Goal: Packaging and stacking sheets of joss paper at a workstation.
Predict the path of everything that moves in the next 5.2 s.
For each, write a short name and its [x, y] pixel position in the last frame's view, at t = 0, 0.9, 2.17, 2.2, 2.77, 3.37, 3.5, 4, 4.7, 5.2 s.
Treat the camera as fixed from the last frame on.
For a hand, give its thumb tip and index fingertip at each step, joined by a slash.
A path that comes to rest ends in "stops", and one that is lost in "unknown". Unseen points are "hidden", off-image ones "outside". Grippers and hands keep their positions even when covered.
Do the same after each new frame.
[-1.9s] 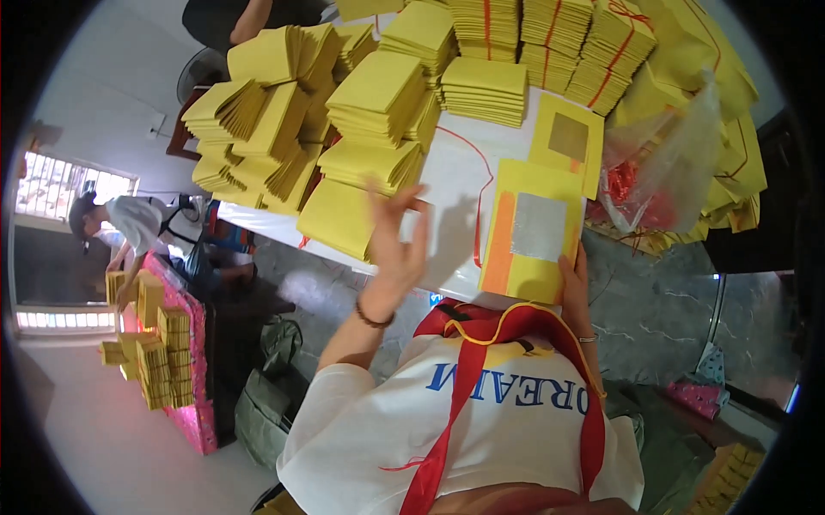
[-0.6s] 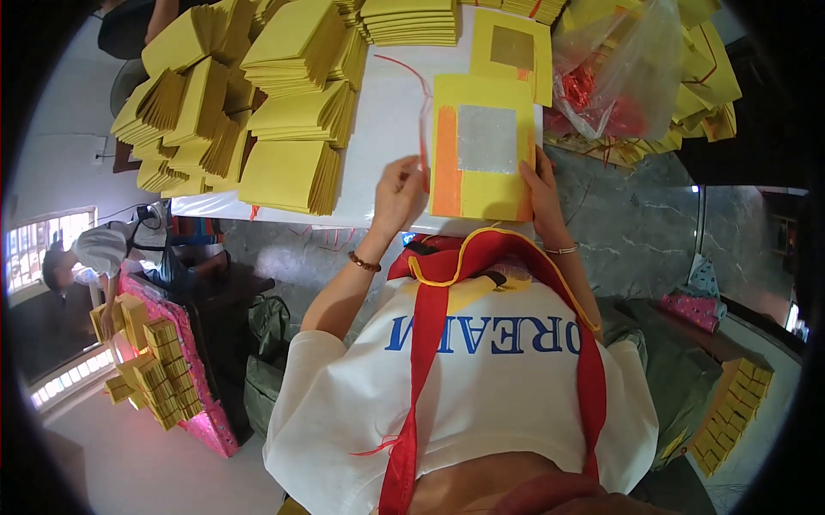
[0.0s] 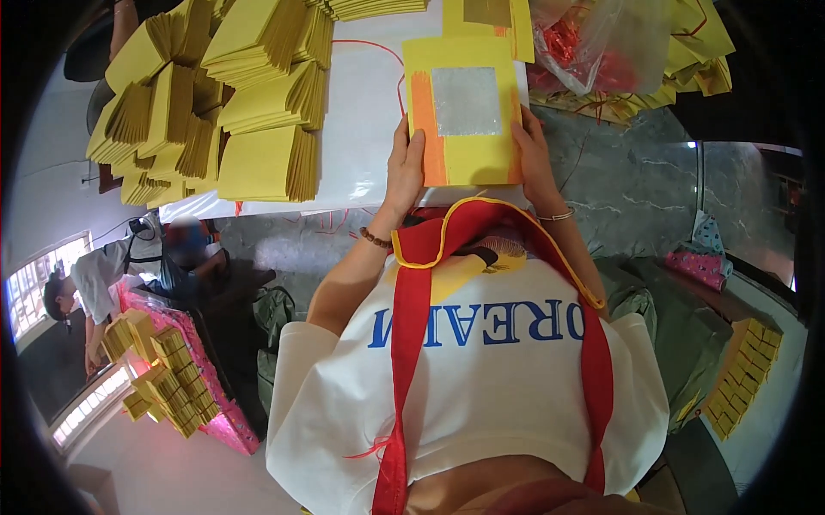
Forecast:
left hand: [418, 133]/[413, 117] [406, 138]/[397, 115] [442, 152]/[440, 155] [442, 151]/[440, 154] [442, 146]/[441, 152] [441, 147]/[445, 150] [441, 145]/[444, 150] [442, 154]/[444, 157] [448, 177]/[477, 162] [443, 183]/[467, 161]
right hand: [514, 122]/[513, 104] [532, 141]/[523, 115] [536, 143]/[510, 128] [536, 143]/[510, 128] [505, 159]/[507, 126] [504, 163]/[508, 128] [504, 162]/[508, 127] [509, 166]/[507, 142] [513, 148]/[507, 131] [513, 148]/[507, 132]

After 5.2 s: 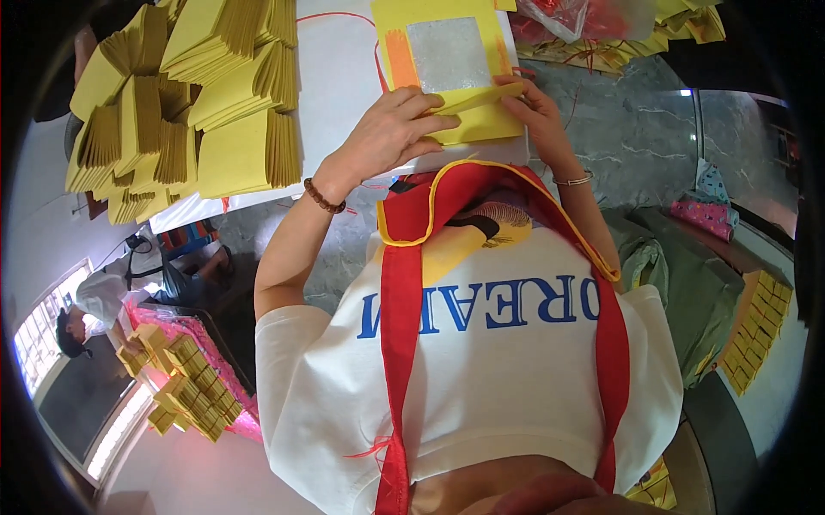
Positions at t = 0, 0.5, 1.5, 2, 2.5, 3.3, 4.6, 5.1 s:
yellow joss paper sheet with silver foil: [446, 55] [449, 56] [447, 66] [447, 64] [449, 61] [445, 57] [347, 4] [346, 6]
left hand: [432, 143]/[456, 116] [421, 114]/[420, 77] [407, 78]/[409, 88] [407, 71]/[405, 87] [460, 75]/[448, 41] [435, 78]/[441, 48] [346, 22]/outside [350, 32]/[351, 10]
right hand: [505, 98]/[495, 82] [506, 99]/[498, 82] [498, 76]/[498, 53] [493, 77]/[494, 58] [492, 76]/[495, 58] [443, 105]/[448, 63] [528, 84]/[524, 67] [521, 78]/[514, 69]

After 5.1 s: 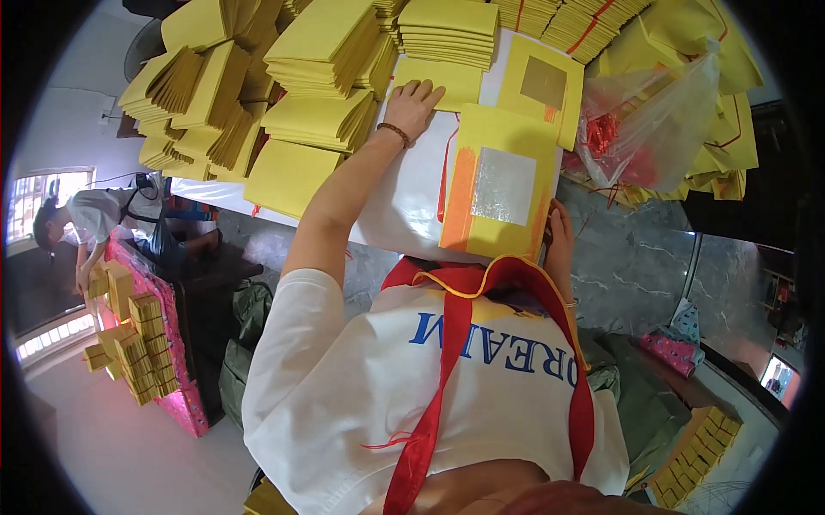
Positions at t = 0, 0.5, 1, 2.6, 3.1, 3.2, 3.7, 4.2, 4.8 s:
left hand: [430, 109]/[441, 90] [449, 127]/[447, 99] [458, 146]/[461, 137] [479, 163]/[472, 138] [477, 240]/[493, 224] [475, 259]/[500, 246] [485, 239]/[488, 234] [484, 217]/[482, 220] [457, 210]/[486, 191]
right hand: [551, 212]/[549, 200] [540, 208]/[549, 192] [541, 216]/[549, 200] [544, 214]/[549, 201] [554, 235]/[550, 222] [542, 234]/[537, 224] [561, 228]/[538, 226] [537, 242]/[539, 222] [538, 240]/[541, 228]

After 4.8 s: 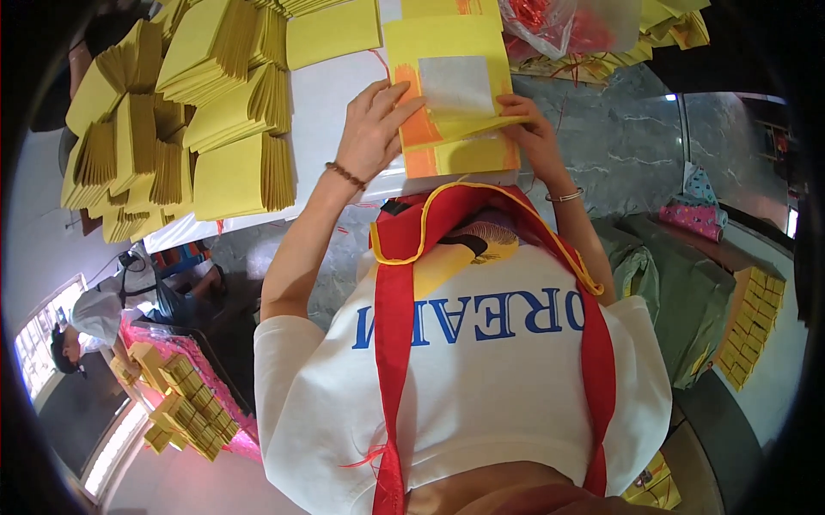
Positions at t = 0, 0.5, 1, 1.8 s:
yellow joss paper sheet with silver foil: [451, 82] [458, 133] [458, 106] [455, 106]
left hand: [403, 133]/[422, 101] [404, 166]/[422, 147] [413, 123]/[412, 125] [419, 103]/[395, 70]
right hand: [504, 132]/[501, 117] [511, 166]/[504, 154] [504, 122]/[505, 97] [500, 115]/[501, 95]

